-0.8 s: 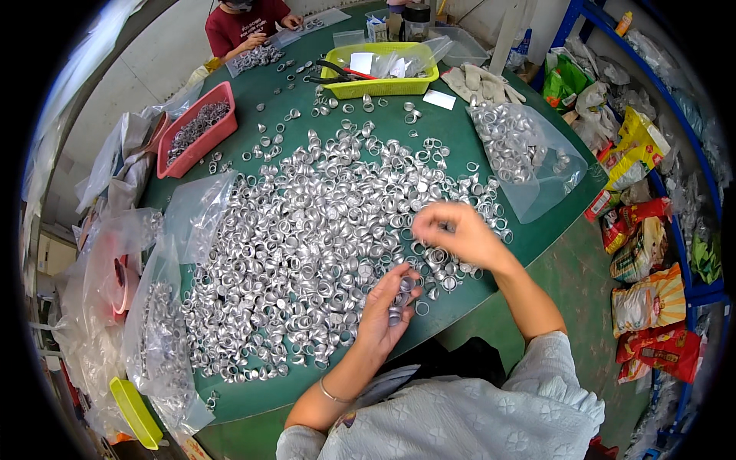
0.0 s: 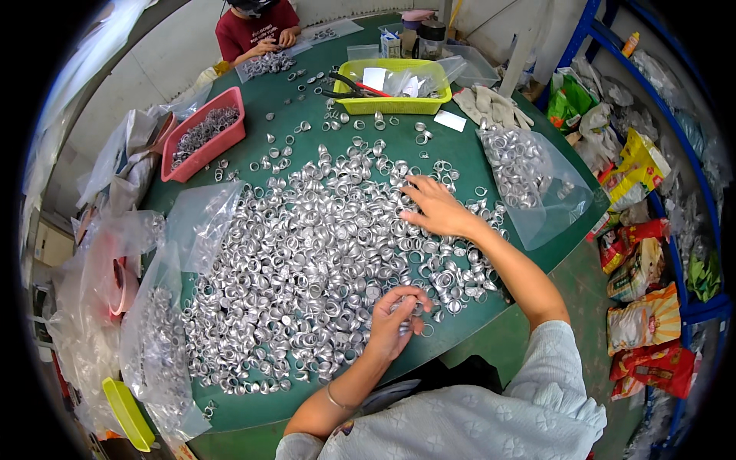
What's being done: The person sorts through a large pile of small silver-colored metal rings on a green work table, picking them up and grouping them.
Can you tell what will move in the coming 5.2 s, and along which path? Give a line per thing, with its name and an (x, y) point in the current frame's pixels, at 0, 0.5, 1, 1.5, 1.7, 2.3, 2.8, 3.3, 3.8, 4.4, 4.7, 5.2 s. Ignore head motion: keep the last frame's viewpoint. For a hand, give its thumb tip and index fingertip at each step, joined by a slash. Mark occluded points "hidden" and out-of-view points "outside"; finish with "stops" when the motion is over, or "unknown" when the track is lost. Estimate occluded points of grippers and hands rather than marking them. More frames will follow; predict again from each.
handful of silver rings: (405, 313) (404, 312) (396, 308) (398, 305) (393, 305) (395, 305) (402, 308) (401, 307) (391, 295) (387, 295) (386, 297) (418, 320)
silver metal ring: hidden (415, 172) (390, 175) (392, 271) hidden hidden hidden hidden hidden hidden hidden hidden
silver metal ring: hidden hidden hidden hidden hidden hidden hidden hidden hidden (370, 227) (373, 249) hidden
left hand: (412, 300)/(418, 293) (402, 295)/(411, 287) (384, 287)/(405, 276) (382, 282)/(393, 262) (382, 286)/(391, 268) (380, 287)/(400, 275) (396, 293)/(408, 282) (394, 291)/(410, 277) (376, 283)/(386, 262) (369, 279)/(383, 261) (371, 281)/(381, 268) (409, 295)/(429, 288)
right hand: (406, 219)/(405, 193) (422, 177)/(425, 174) (395, 189)/(392, 183) (399, 267)/(395, 260) (382, 202)/(380, 194) (403, 200)/(406, 196) (375, 196)/(370, 184) (366, 177)/(369, 172) (367, 203)/(367, 202) (378, 221)/(379, 225) (388, 245)/(386, 242) (401, 247)/(398, 240)

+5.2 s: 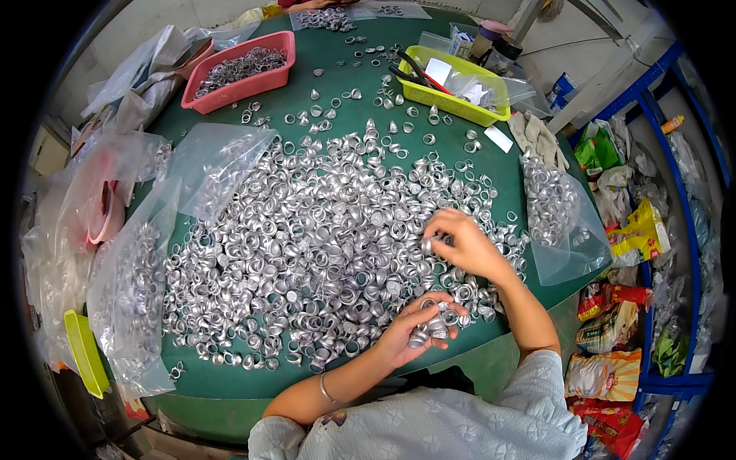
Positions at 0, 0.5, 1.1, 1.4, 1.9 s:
handful of silver rings: (432, 327) (425, 312) (429, 323) (424, 310) (316, 322)
left hand: (431, 301)/(449, 298) (417, 291)/(436, 279) (424, 300)/(445, 288) (414, 287)/(435, 274) (292, 307)/(305, 276)
right hand: (431, 249)/(430, 242) (431, 257)/(418, 238) (439, 240)/(435, 224) (475, 259)/(476, 243) (525, 267)/(526, 258)

